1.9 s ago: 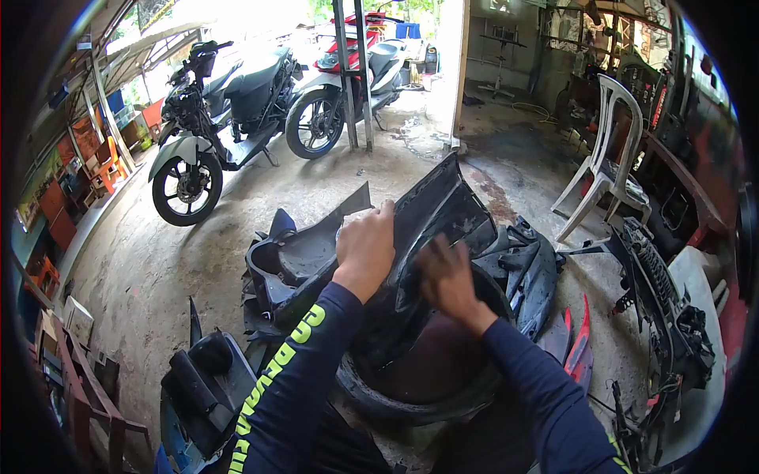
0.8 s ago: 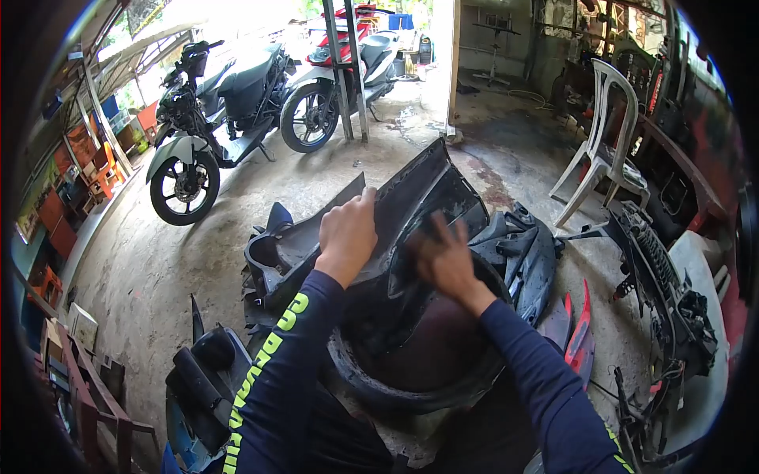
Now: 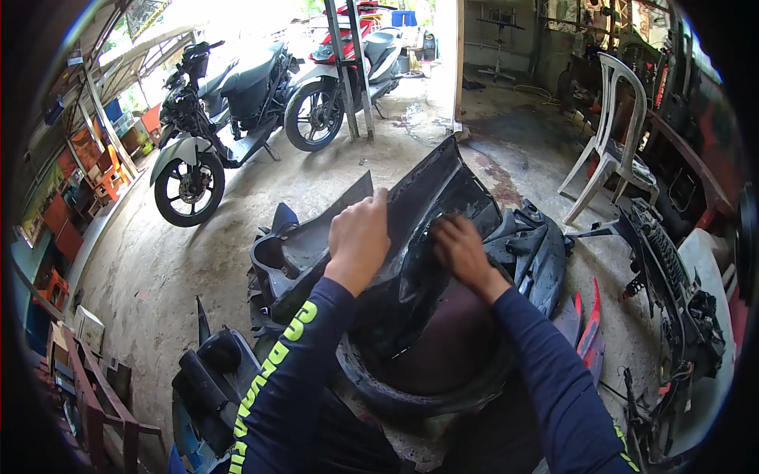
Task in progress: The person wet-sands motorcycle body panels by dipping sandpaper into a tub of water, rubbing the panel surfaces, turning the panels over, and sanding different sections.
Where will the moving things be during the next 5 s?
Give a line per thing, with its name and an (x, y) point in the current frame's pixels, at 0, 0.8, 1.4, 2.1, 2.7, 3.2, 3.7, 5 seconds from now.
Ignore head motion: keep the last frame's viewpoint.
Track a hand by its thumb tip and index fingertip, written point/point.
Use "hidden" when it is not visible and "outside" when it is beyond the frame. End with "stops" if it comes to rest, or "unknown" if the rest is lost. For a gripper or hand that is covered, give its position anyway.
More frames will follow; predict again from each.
right hand: (436, 245)/(432, 228) (424, 281)/(418, 269) (435, 253)/(434, 245) (419, 275)/(413, 263) (419, 277)/(414, 268) (423, 269)/(417, 254) (423, 272)/(418, 260) (439, 255)/(436, 234)

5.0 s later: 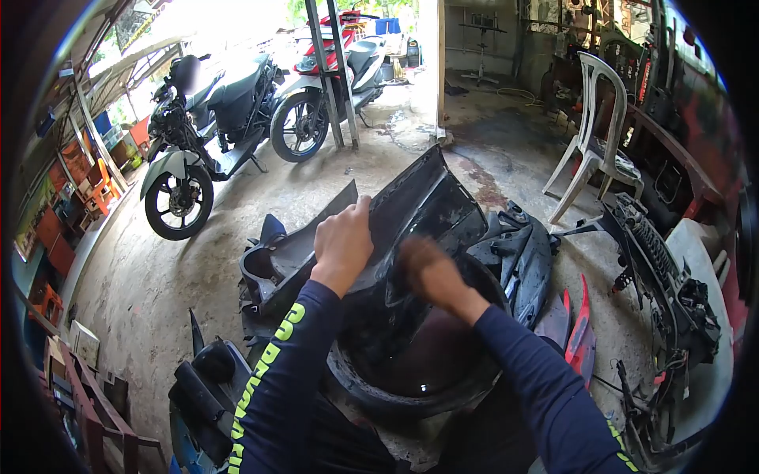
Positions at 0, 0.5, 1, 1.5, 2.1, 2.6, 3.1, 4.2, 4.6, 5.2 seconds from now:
glossy black motorcycle front panel: (401, 244) (382, 241) (382, 229) (389, 235) (392, 236) (395, 236) (404, 234) (395, 234) (390, 234) (390, 236)
small piece of sandpaper: hidden (449, 324) (445, 315) (388, 236) hidden hidden hidden hidden hidden hidden
left hand: (366, 230)/(363, 199) (344, 220)/(341, 192) (345, 217)/(341, 187) (345, 216)/(348, 193) (355, 221)/(352, 189) (357, 219)/(359, 195) (368, 222)/(368, 190) (357, 217)/(359, 195) (356, 219)/(355, 190) (353, 217)/(353, 192)
right hand: (420, 259)/(417, 238) (451, 314)/(452, 317) (449, 302)/(440, 301) (398, 245)/(383, 231) (429, 207)/(422, 192) (413, 234)/(403, 222) (443, 199)/(435, 183) (424, 224)/(420, 202) (430, 230)/(424, 205) (431, 216)/(424, 198)

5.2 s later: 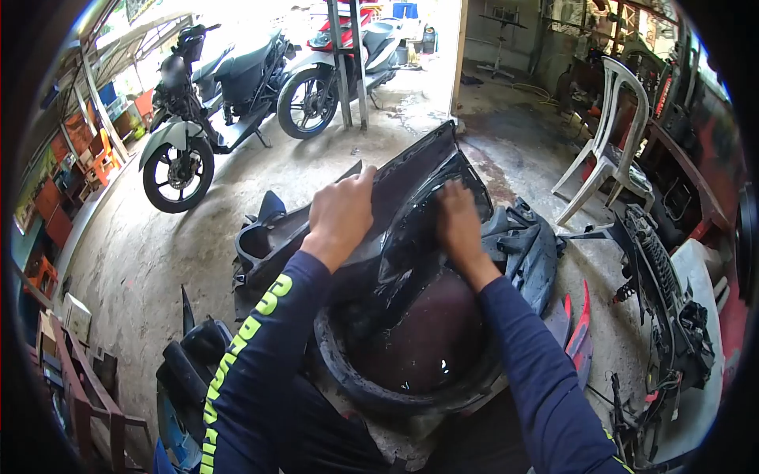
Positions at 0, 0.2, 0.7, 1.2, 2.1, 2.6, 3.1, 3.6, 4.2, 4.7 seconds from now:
left hand: (362, 202)/(365, 174) (362, 201)/(363, 168) (363, 206)/(364, 173) (364, 205)/(363, 172) (358, 207)/(356, 176) (356, 211)/(353, 182) (360, 210)/(357, 182) (358, 204)/(358, 175) (359, 204)/(358, 173) (353, 201)/(354, 161)
right hand: (444, 207)/(439, 188) (423, 223)/(415, 204) (438, 212)/(433, 195) (428, 226)/(424, 204) (426, 226)/(418, 206) (425, 217)/(421, 196) (444, 181)/(441, 161) (419, 230)/(415, 208) (406, 245)/(402, 224) (411, 244)/(404, 222)

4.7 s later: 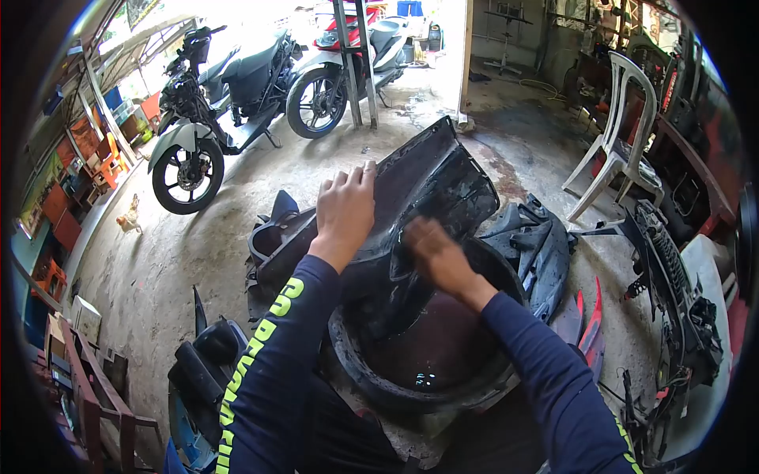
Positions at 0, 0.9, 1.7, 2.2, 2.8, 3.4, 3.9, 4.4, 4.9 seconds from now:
glossy black motorcycle front panel: (406, 223) (391, 261) (382, 257) (378, 264) (385, 265) (406, 264) (412, 302) stops
small piece of sandpaper: hidden (476, 321) (453, 262) (407, 224) (414, 283) (428, 254) (427, 289) (468, 255) (437, 278)
left hand: (368, 199)/(369, 159) (409, 285)/(392, 239) (411, 304)/(413, 248) (408, 276)/(396, 235) (377, 307)/(342, 301) (369, 261)/(371, 277) (391, 317)/(377, 327) (398, 320)/(372, 338) (393, 318)/(370, 338)
right hand: (427, 242)/(420, 219) (478, 318)/(480, 315) (456, 249)/(449, 237) (420, 228)/(402, 217) (421, 296)/(408, 282) (443, 268)/(426, 248) (430, 306)/(422, 290) (445, 275)/(451, 264) (450, 268)/(454, 260)

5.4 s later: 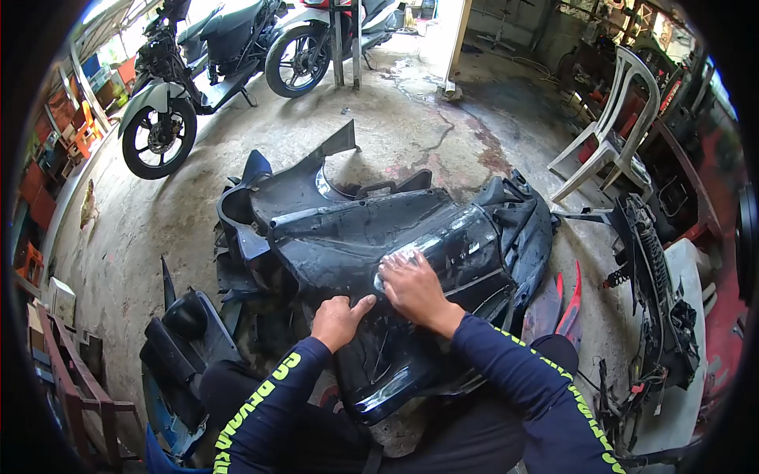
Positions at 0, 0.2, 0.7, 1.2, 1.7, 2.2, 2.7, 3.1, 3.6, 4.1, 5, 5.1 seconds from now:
small piece of sandpaper: (384, 277) (384, 277) (385, 277) (379, 271) (385, 254) (385, 252) (384, 251) (383, 251) (383, 250) (380, 252) hidden hidden
left hand: (374, 293)/(347, 312) (375, 293)/(347, 310) (378, 309)/(357, 248) (377, 307)/(360, 244) unknown
right hand: (386, 280)/(384, 268) (408, 257)/(407, 244) (386, 289)/(381, 276) (389, 279)/(382, 272) (392, 259)/(384, 254) (391, 260)/(385, 256) (387, 263)/(382, 259) (390, 255)/(384, 255) (385, 257)/(381, 256) (387, 254)/(380, 255) (388, 258)/(385, 256) (387, 273)/(384, 270)

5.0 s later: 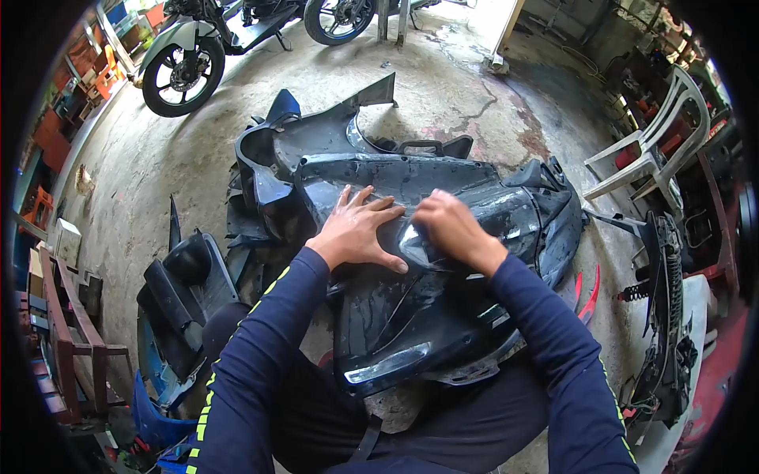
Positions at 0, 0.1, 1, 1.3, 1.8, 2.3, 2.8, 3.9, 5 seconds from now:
small piece of sandpaper: hidden hidden (421, 220) (417, 229) (408, 243) (440, 223) (471, 202) (509, 200) (488, 189)
right hand: (422, 223)/(419, 221) (418, 240)/(414, 236) (424, 226)/(417, 222) (413, 249)/(410, 247) (413, 245)/(407, 243) (413, 243)/(409, 242) (471, 207)/(464, 202) (491, 208)/(492, 198) (483, 202)/(479, 198)

